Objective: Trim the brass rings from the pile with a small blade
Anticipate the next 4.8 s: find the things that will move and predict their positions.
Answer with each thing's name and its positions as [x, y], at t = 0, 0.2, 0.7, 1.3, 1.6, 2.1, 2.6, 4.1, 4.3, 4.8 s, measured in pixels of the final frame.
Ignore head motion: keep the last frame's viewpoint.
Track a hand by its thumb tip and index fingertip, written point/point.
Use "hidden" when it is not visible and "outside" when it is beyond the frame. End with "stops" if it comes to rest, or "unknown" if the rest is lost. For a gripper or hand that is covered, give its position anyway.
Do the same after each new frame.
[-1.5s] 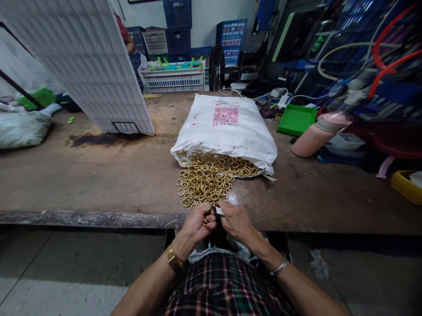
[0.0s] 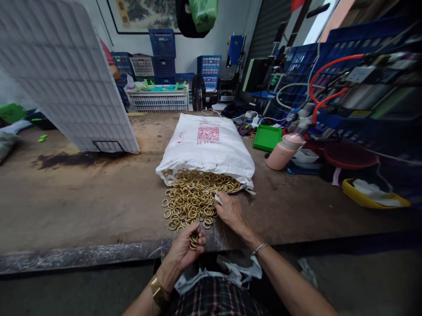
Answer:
small blade with white-wrapped handle: [218, 199] [206, 202] [211, 208] [209, 213] [209, 215] [205, 224] [207, 219] [208, 214] stops
handful of brass rings: [194, 241] [192, 243] [190, 218] [190, 227] [192, 231] [195, 238] [193, 237] hidden hidden hidden
left hand: [199, 222]/[198, 230] [199, 223]/[197, 231] [199, 213]/[198, 212] [199, 219]/[202, 224] [200, 221]/[202, 228] [198, 223]/[199, 229] [202, 230]/[201, 239] [197, 216]/[198, 220] [196, 217]/[197, 220] [199, 218]/[200, 226]
right hand: [215, 200]/[214, 201] [207, 203]/[204, 200] [207, 209]/[206, 213] [202, 213]/[206, 225] [202, 215]/[206, 223] [207, 227]/[204, 230] [212, 224]/[208, 222] [201, 213]/[200, 216] stops

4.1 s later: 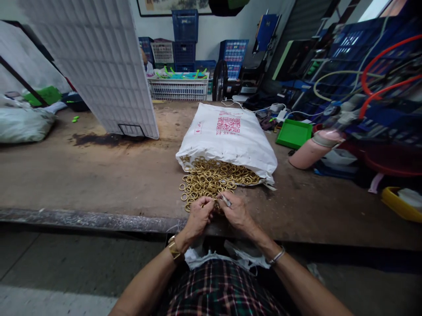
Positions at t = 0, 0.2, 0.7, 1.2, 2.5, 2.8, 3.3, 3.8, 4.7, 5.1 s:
handful of brass rings: hidden hidden hidden [212, 215] [206, 219] [206, 222] [205, 221] [206, 219] stops
right hand: [219, 200]/[217, 202] [217, 197]/[220, 206] [217, 199]/[218, 204] [220, 198]/[222, 207] [214, 201]/[216, 212] [213, 201]/[211, 205] [212, 199]/[213, 208] [212, 202]/[212, 208] [217, 199]/[215, 201] [213, 201]/[211, 208]

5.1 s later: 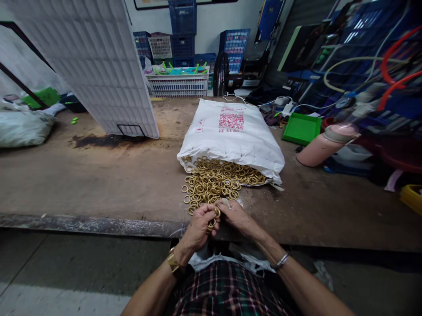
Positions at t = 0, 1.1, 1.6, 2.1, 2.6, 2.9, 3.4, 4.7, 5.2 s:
small blade with white-wrapped handle: [226, 203] [226, 207] [225, 207] [226, 205] [227, 205] [220, 212] [228, 202] [230, 199] [230, 198]
handful of brass rings: [212, 222] [208, 225] [207, 226] [207, 227] [206, 225] [205, 225] [209, 231] [211, 218] hidden
left hand: [219, 211]/[218, 212] [215, 208]/[216, 210] [214, 209]/[213, 210] [216, 213]/[214, 213] [214, 211]/[213, 212] [213, 209]/[210, 211] [217, 218]/[212, 220] [213, 203]/[214, 204] [220, 208]/[224, 207]
right hand: [217, 204]/[216, 212] [215, 208]/[214, 209] [213, 209]/[212, 208] [216, 205]/[218, 211] [219, 205]/[221, 212] [223, 216]/[218, 218] [230, 205]/[226, 206] [222, 196]/[224, 203] [218, 202]/[219, 204]

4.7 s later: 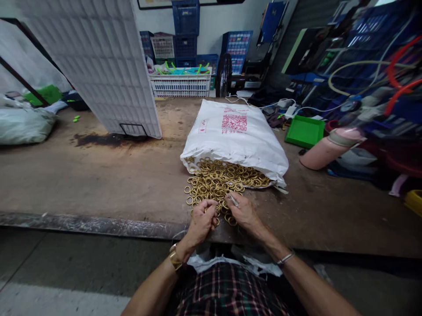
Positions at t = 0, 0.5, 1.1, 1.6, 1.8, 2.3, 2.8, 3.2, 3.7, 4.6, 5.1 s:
small blade with white-wrapped handle: [234, 201] [234, 200] [232, 205] [233, 204] [230, 211] [223, 213] [225, 211] [228, 206] [232, 191] [240, 196] [234, 205]
handful of brass rings: [215, 220] hidden hidden hidden hidden hidden [210, 218] [209, 225] [204, 234] [204, 232] hidden
left hand: [218, 205]/[218, 206] [225, 210]/[228, 209] [226, 210]/[224, 217] [225, 211]/[224, 217] [222, 210]/[221, 216] [220, 212]/[218, 217] [221, 213]/[219, 219] [220, 220]/[219, 226] [210, 213]/[212, 218] [211, 210]/[209, 216] [221, 218]/[227, 216]
right hand: [226, 198]/[228, 205] [223, 204]/[223, 206] [225, 204]/[229, 213] [226, 203]/[228, 213] [227, 210]/[226, 216] [230, 217]/[223, 213] [231, 214]/[224, 211] [234, 212]/[229, 209] [231, 192]/[230, 189] [234, 195]/[233, 197] [224, 209]/[222, 210]

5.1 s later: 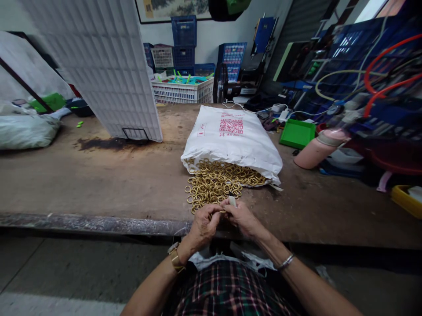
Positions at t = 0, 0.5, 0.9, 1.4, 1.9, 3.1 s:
small blade with white-wrapped handle: [232, 201] [228, 205] [227, 203] [220, 211] [223, 206] [225, 202]
left hand: [220, 213]/[226, 211] [220, 209]/[219, 215] [219, 208]/[217, 216] stops
right hand: [222, 206]/[221, 207] [219, 205]/[223, 212] [219, 203]/[222, 211] [224, 214]/[219, 215] [230, 212]/[224, 210] [217, 201]/[221, 212]

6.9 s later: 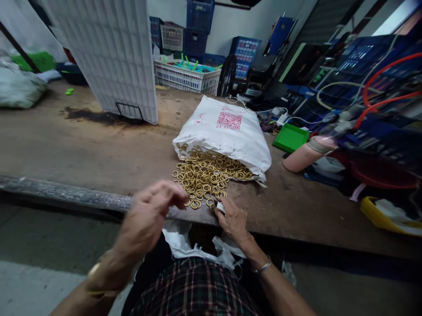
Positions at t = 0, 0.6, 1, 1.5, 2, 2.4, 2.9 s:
small blade with white-wrapped handle: [220, 207] [218, 204] [233, 208] [226, 210] [225, 210] [215, 220] [218, 213]
brass ring: hidden [213, 210] [220, 213] [214, 215] [215, 217] [213, 217] [219, 222]
right hand: [219, 207]/[219, 200] [223, 208]/[219, 202] [221, 208]/[223, 214] [216, 208]/[217, 216] [218, 210]/[217, 216] [218, 222]/[213, 223] [221, 219]/[217, 215]

